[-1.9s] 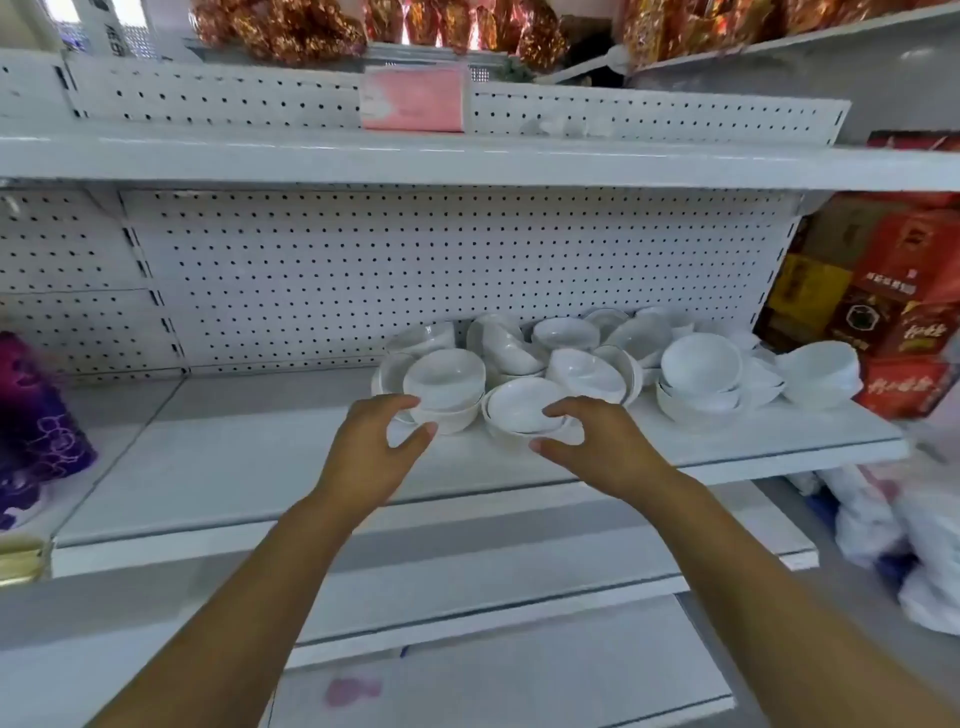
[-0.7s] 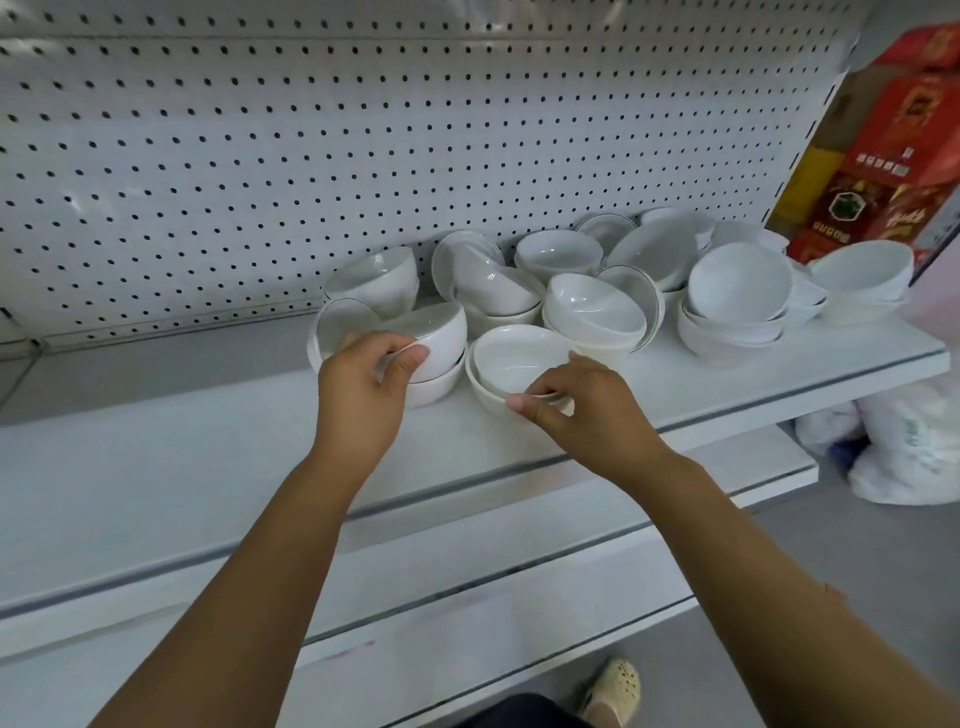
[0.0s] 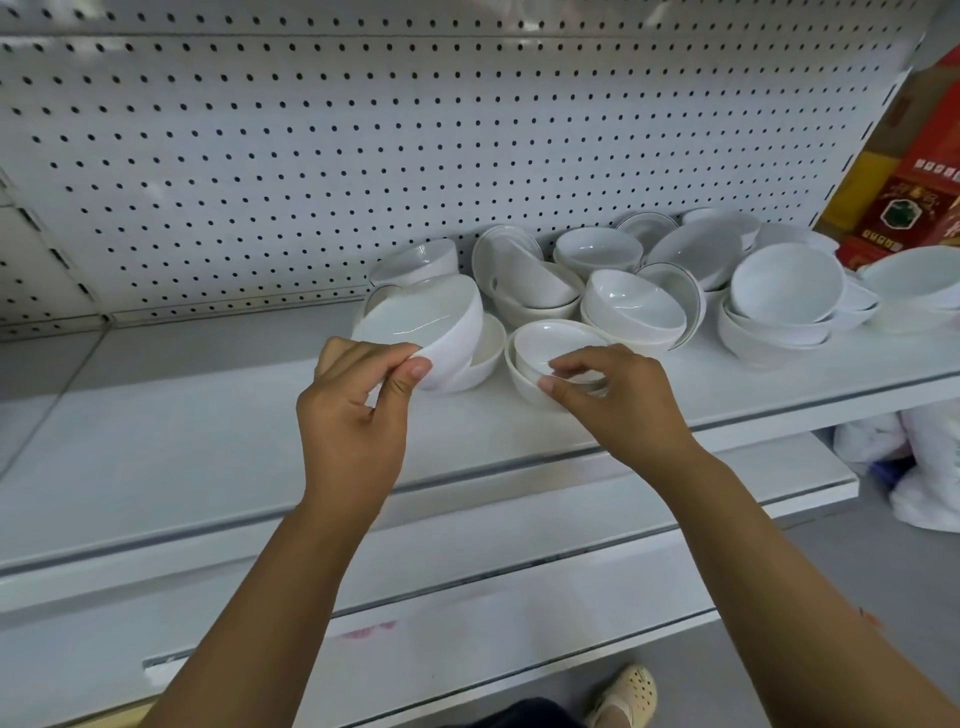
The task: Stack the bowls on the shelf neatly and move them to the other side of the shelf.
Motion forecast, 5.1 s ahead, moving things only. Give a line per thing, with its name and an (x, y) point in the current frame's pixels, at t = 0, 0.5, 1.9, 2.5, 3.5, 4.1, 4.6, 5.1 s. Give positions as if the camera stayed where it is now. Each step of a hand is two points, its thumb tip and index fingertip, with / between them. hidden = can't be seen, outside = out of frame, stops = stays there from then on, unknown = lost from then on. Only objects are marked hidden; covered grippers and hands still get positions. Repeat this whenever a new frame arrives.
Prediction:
white ceramic bowl: (422, 329) (357, 408) (331, 400) (327, 398) (331, 437) (346, 440) (377, 431) (377, 430)
white ceramic bowl: (414, 264) (414, 264) (398, 268) (402, 257) (331, 376) (342, 391) (371, 390) (370, 388)
left hand: (413, 362)/(422, 351) (357, 439)/(360, 435) (370, 444)/(256, 359) (368, 440)/(258, 354) (342, 427)/(290, 369) (355, 438)/(300, 370) (403, 432)/(328, 366) (398, 429)/(325, 361)
right hand: (546, 380)/(551, 367) (472, 385)/(480, 353) (419, 281)/(428, 279) (420, 250)/(420, 248) (376, 391)/(374, 395) (398, 412)/(386, 376) (503, 276)/(523, 249) (520, 264)/(546, 281)

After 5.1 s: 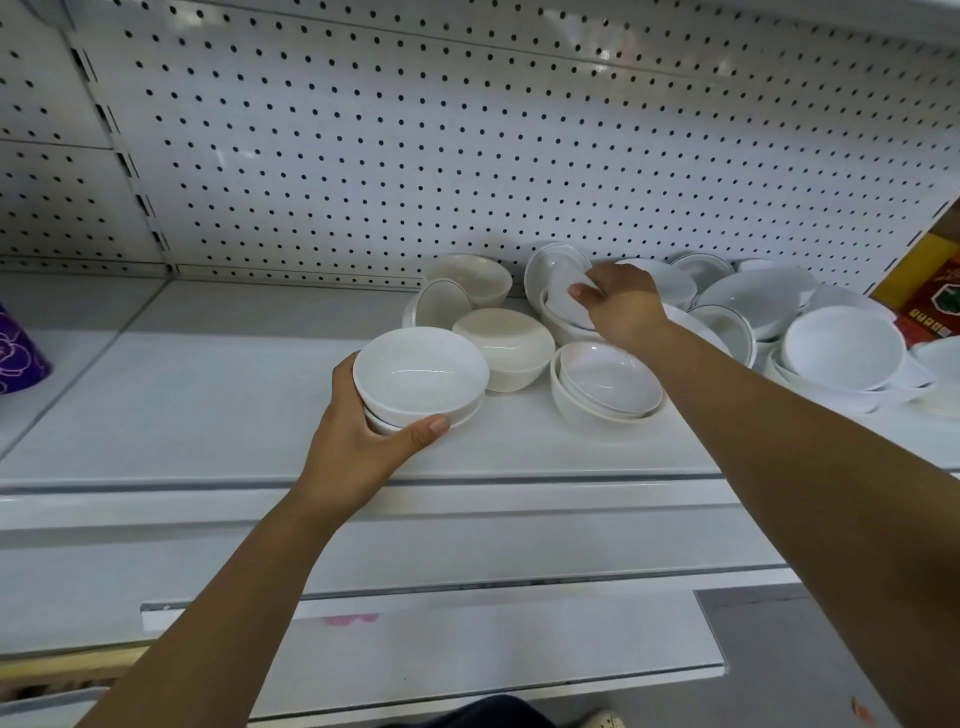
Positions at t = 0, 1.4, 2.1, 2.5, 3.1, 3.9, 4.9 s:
white ceramic bowl: (423, 419) (417, 435) (419, 436) (418, 435) (443, 460) (712, 556) outside
white ceramic bowl: (422, 377) (417, 412) (422, 412) (422, 414) (447, 437) (715, 530) outside
white ceramic bowl: (571, 294) (420, 356) (425, 357) (423, 358) (450, 374) (735, 460) outside
left hand: (444, 421)/(380, 344) (406, 396)/(392, 350) (364, 334)/(397, 334) (371, 338)/(398, 335) (400, 372)/(420, 350) (714, 513)/(654, 422) outside
right hand: (576, 283)/(599, 304) (455, 394)/(441, 386) (454, 432)/(502, 365) (434, 434)/(475, 367) (474, 459)/(502, 385) (758, 559)/(765, 466) outside

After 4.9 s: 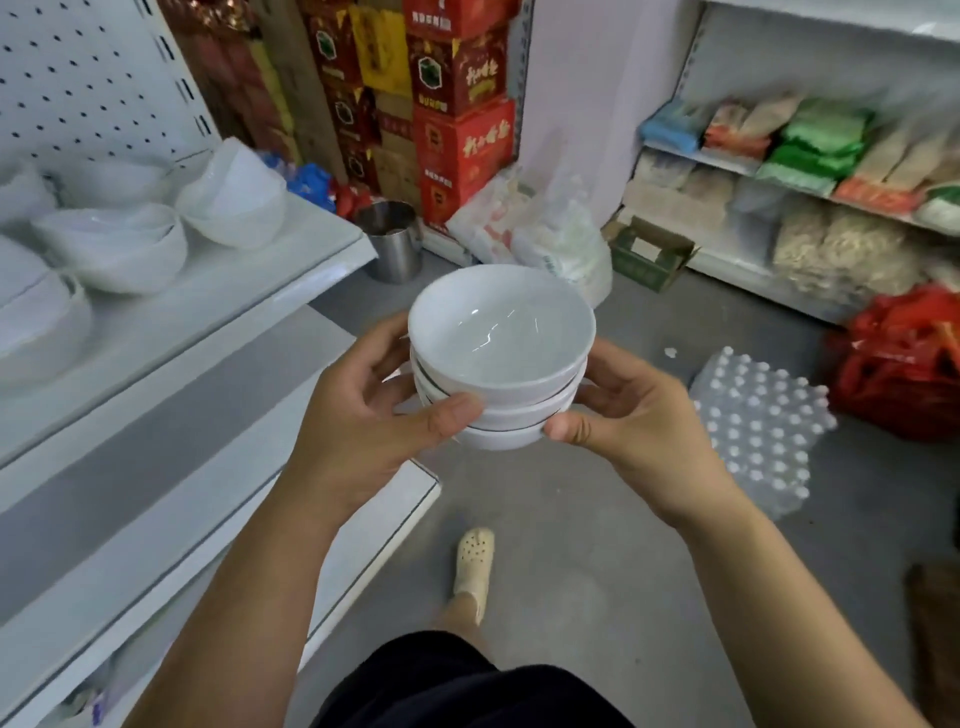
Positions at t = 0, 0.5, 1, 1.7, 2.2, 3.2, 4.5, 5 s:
white ceramic bowl: (499, 434) (654, 167) (765, 110) (792, 62) outside outside outside outside
white ceramic bowl: (499, 411) (662, 147) (772, 96) (797, 50) outside outside outside outside
white ceramic bowl: (501, 335) (686, 86) (796, 50) (813, 13) outside outside outside outside
left hand: (471, 413)/(440, 310) (642, 144)/(634, 101) (769, 85)/(747, 65) (785, 50)/(767, 36) outside outside outside outside
right hand: (546, 424)/(554, 332) (685, 184)/(718, 128) (783, 132)/(806, 99) (805, 79)/(815, 52) (800, 16)/outside outside outside outside

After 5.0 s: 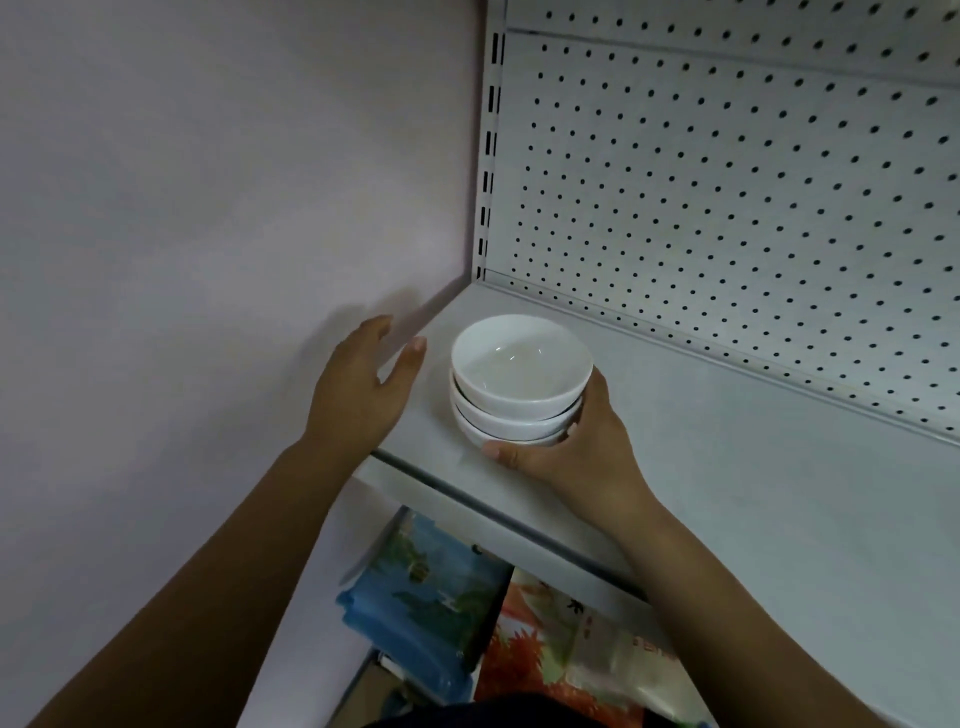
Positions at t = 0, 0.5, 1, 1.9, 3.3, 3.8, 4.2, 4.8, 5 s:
white ceramic bowl: (507, 438) (504, 344) (493, 301) (504, 304) hidden hidden hidden hidden hidden
white ceramic bowl: (514, 423) (510, 327) (497, 282) (508, 282) hidden hidden hidden hidden hidden
white ceramic bowl: (521, 366) (518, 290) (503, 249) (513, 250) hidden hidden hidden hidden hidden
left hand: (417, 343)/(393, 321) (417, 358)/(397, 355) (411, 356)/(398, 357) (433, 369)/(403, 357) outside unknown
right hand: (489, 454)/(558, 350) (491, 357)/(547, 291) (478, 307)/(530, 257) (517, 348)/(555, 317) outside unknown

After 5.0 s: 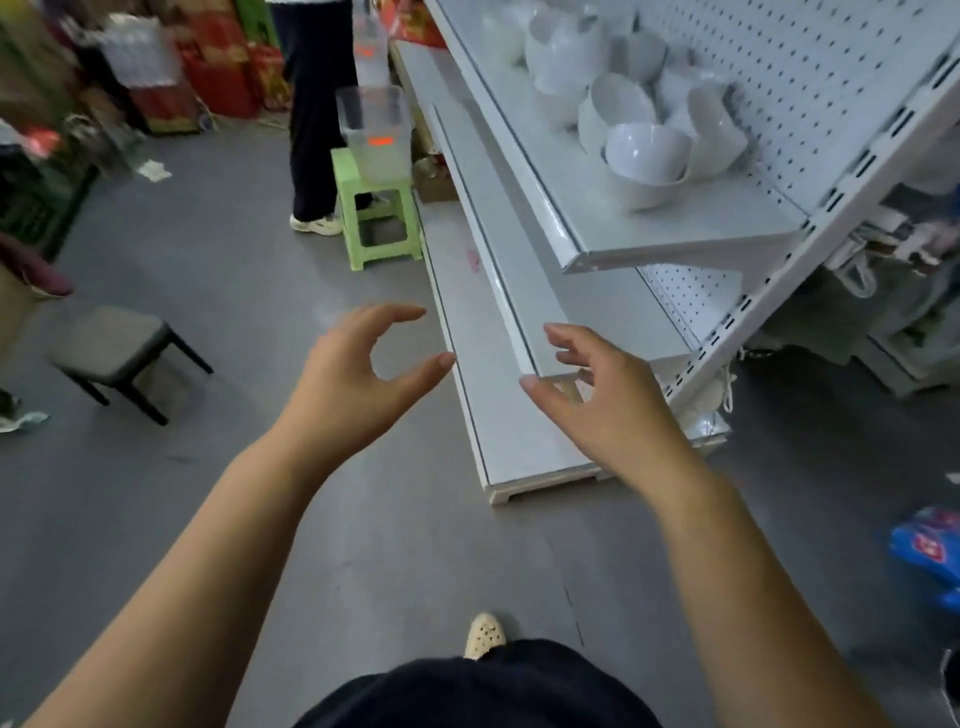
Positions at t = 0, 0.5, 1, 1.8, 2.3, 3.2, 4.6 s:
white ceramic bowl: hidden hidden (629, 44) (629, 44) (629, 44) (626, 38) outside
left hand: (452, 357)/(428, 305) (401, 197)/(387, 167) (429, 89)/(438, 77) (452, 11)/(452, 17) outside outside outside
right hand: (524, 378)/(542, 326) (465, 208)/(487, 170) (476, 138)/(514, 120) (466, 51)/(487, 33) (485, 2)/outside (591, 6)/(585, 16) outside

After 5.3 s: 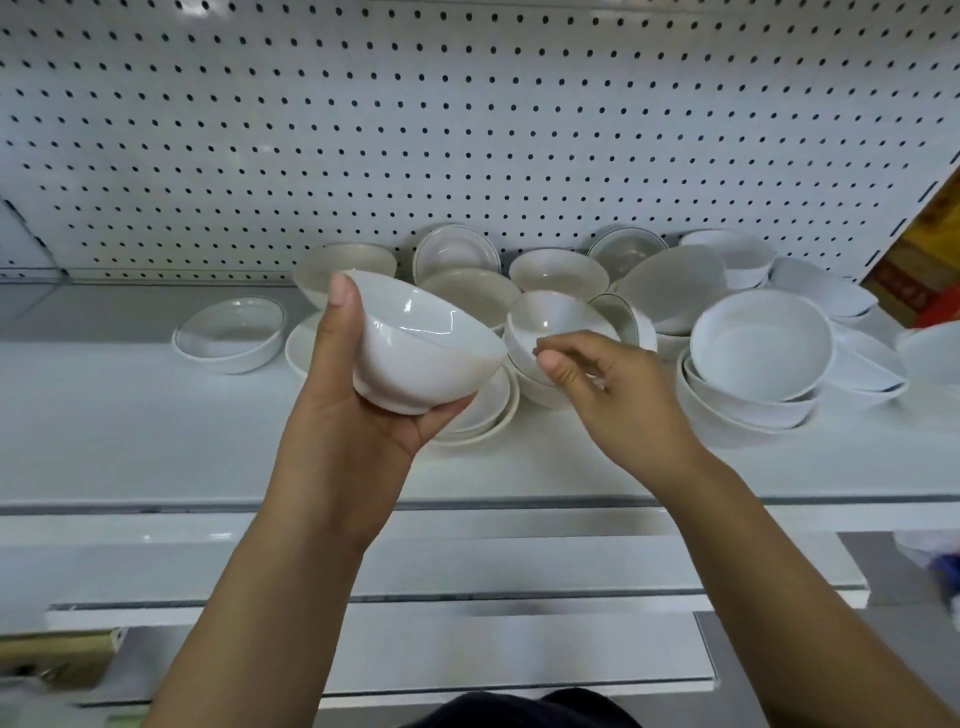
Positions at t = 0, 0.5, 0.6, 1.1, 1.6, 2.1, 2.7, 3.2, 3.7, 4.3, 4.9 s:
white ceramic bowl: (422, 344) (423, 371) (425, 370) (452, 376) (487, 425) (661, 507) (758, 534) (635, 453) (607, 412) (592, 404) (586, 436)
white ceramic bowl: (555, 329) (549, 340) (549, 339) (536, 297) (507, 350) (691, 421) (782, 452) (639, 379) (611, 337) (594, 329) (584, 371)
white ceramic bowl: (670, 287) (670, 287) (670, 287) (670, 287) (670, 287) (670, 287) (670, 287) (670, 287) (670, 283) (685, 230) (636, 269)
left hand: (347, 290)/(402, 290) (346, 324)/(402, 319) (352, 323)/(405, 321) (400, 320)/(447, 317) (429, 347)/(497, 336) (690, 428)/(687, 391) (922, 513)/(737, 412) (748, 440)/(606, 349) (668, 384)/(580, 304) (636, 364)/(566, 296) (605, 419)/(549, 322)
right hand: (545, 356)/(533, 351) (547, 355)/(557, 371) (554, 349)/(553, 362) (582, 309)/(575, 282) (568, 401)/(552, 371) (852, 572)/(778, 357) outside/(843, 384) (748, 275)/(746, 244) (693, 260)/(713, 281) (731, 197)/(737, 228) (706, 208)/(692, 247)

